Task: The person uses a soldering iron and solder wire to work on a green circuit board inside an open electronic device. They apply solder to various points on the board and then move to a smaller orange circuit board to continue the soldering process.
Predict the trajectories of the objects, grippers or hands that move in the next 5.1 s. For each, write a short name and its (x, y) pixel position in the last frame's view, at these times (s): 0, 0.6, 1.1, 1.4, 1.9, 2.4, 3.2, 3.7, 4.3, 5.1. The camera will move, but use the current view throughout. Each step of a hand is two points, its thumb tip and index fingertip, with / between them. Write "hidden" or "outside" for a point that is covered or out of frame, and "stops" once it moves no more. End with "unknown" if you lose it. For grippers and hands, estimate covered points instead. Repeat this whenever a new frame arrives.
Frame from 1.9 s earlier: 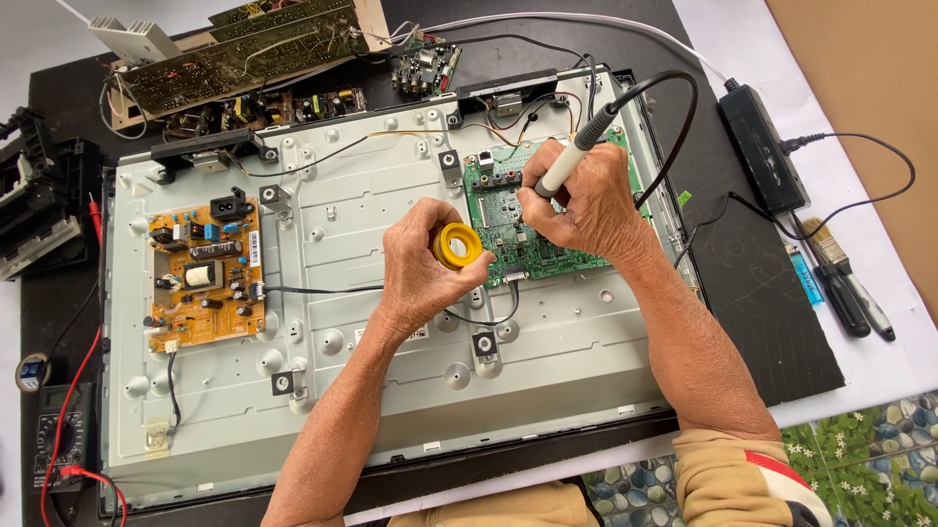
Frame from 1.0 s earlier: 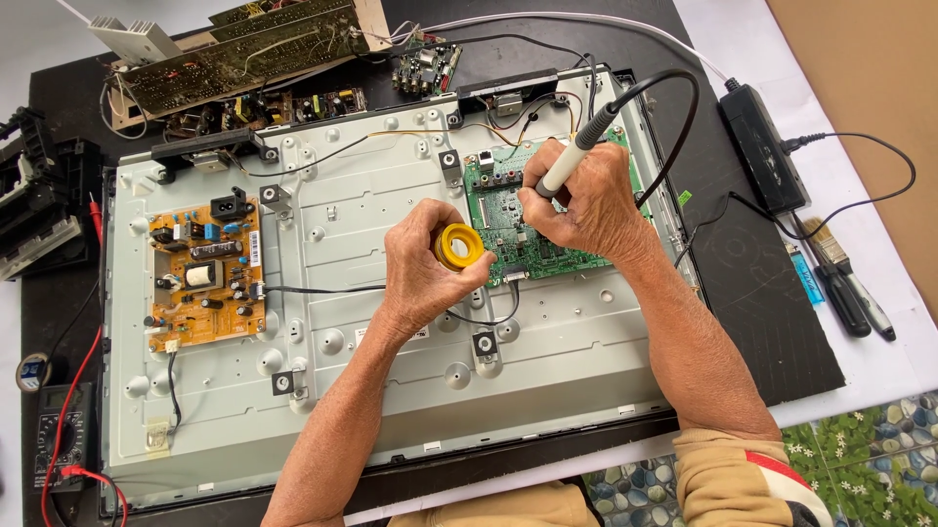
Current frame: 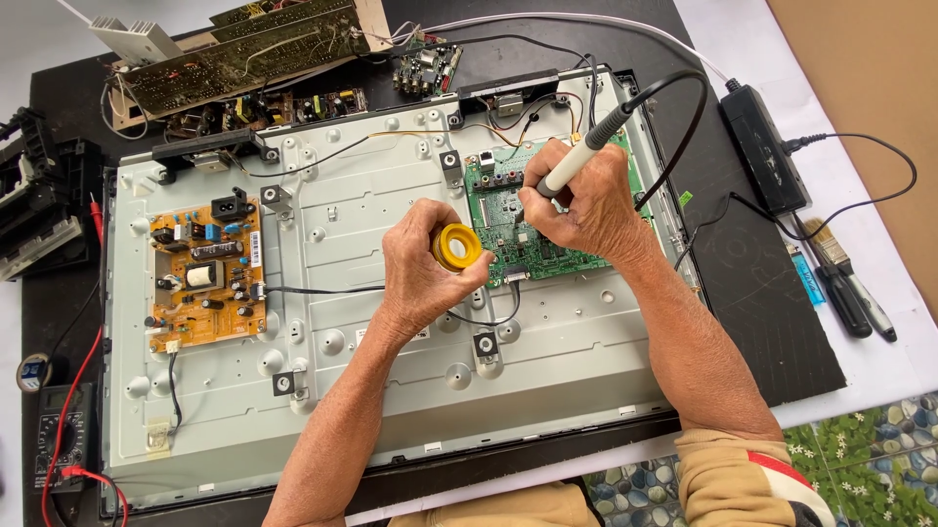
yellow solder wire spool: (457, 246) (459, 247) (459, 246) (456, 246) (458, 247) (456, 246) (456, 245) (458, 246) (459, 246) (435, 268)
left hand: (488, 249)/(457, 230) (489, 253)/(458, 231) (488, 254)/(459, 232) (487, 253)/(457, 231) (489, 253)/(458, 232) (487, 251)/(456, 230) (488, 251)/(455, 231) (488, 252)/(457, 231) (487, 251)/(457, 232) (466, 271)/(433, 247)

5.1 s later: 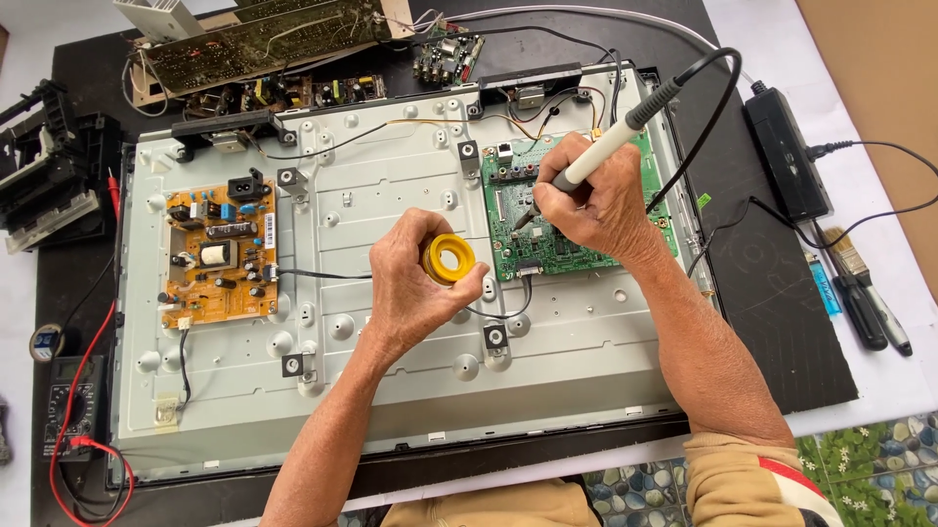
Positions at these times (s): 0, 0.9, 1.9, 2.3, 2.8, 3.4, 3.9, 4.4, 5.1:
soldering iron with white handle: (596, 154) (578, 158) stops
right hand: (532, 179)/(544, 185) (516, 180)/(527, 185) (518, 181)/(526, 186) (516, 184)/(527, 189) (517, 184)/(528, 189) (516, 189)/(525, 193) stops

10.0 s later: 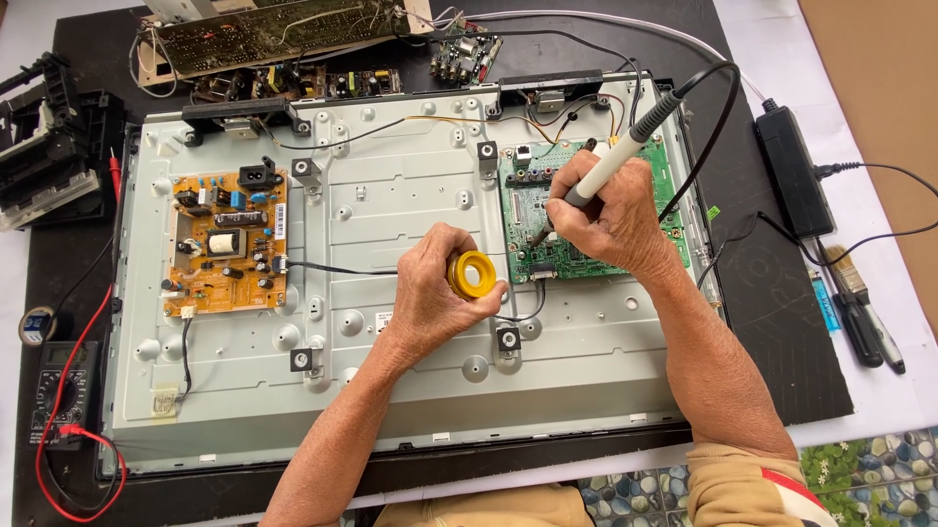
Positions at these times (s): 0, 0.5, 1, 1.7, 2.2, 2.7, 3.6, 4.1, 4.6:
soldering iron with white handle: (605, 168) (606, 171) (608, 171) (616, 166) (612, 170) (613, 171) (625, 167) (613, 171) (606, 173)

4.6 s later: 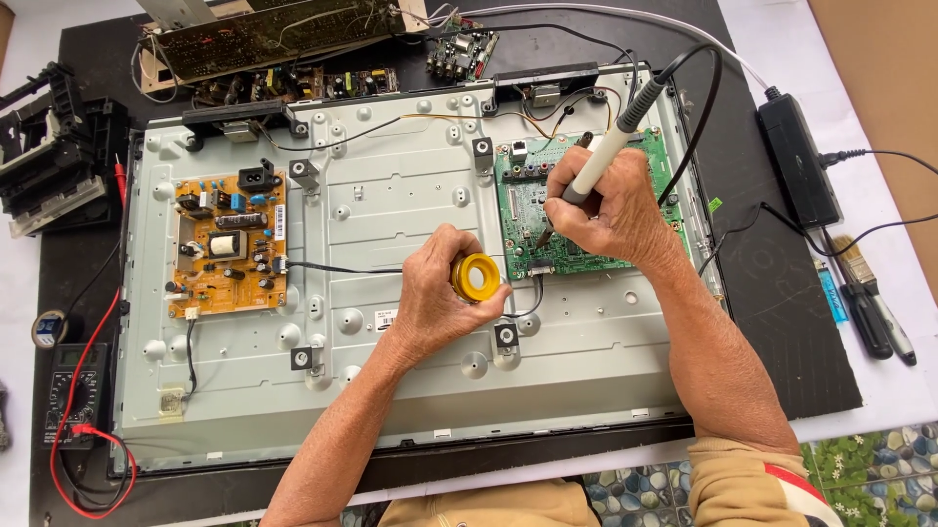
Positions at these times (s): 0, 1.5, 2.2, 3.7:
soldering iron with white handle: (596, 164) (597, 160) (640, 146) hidden
yellow solder wire spool: (476, 277) (474, 277) (463, 267) (79, 333)
left hand: (504, 286)/(480, 254) (503, 286)/(475, 255) (492, 270)/(459, 247) (115, 312)/(73, 321)
right hand: (543, 198)/(551, 200) (543, 196)/(550, 199) (562, 171)/(566, 174) (388, 55)/(383, 111)

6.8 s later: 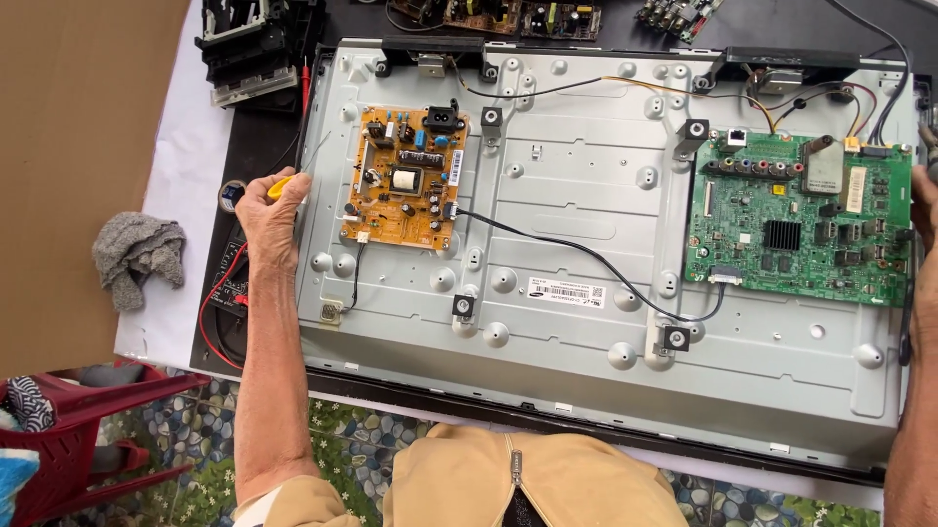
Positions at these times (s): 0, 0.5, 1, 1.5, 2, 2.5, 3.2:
soldering iron with white handle: hidden hidden hidden outside (438, 171) (430, 177) (425, 174)
yellow solder wire spool: (281, 186) (272, 185) (338, 163) (351, 157) (364, 160) (358, 139) (336, 148)
left hand: (312, 171)/(290, 172) (293, 174)/(272, 167) (376, 163)/(333, 138) (390, 158)/(353, 139) (404, 169)/(370, 140) (374, 149)/(380, 142) (354, 167)/(343, 134)

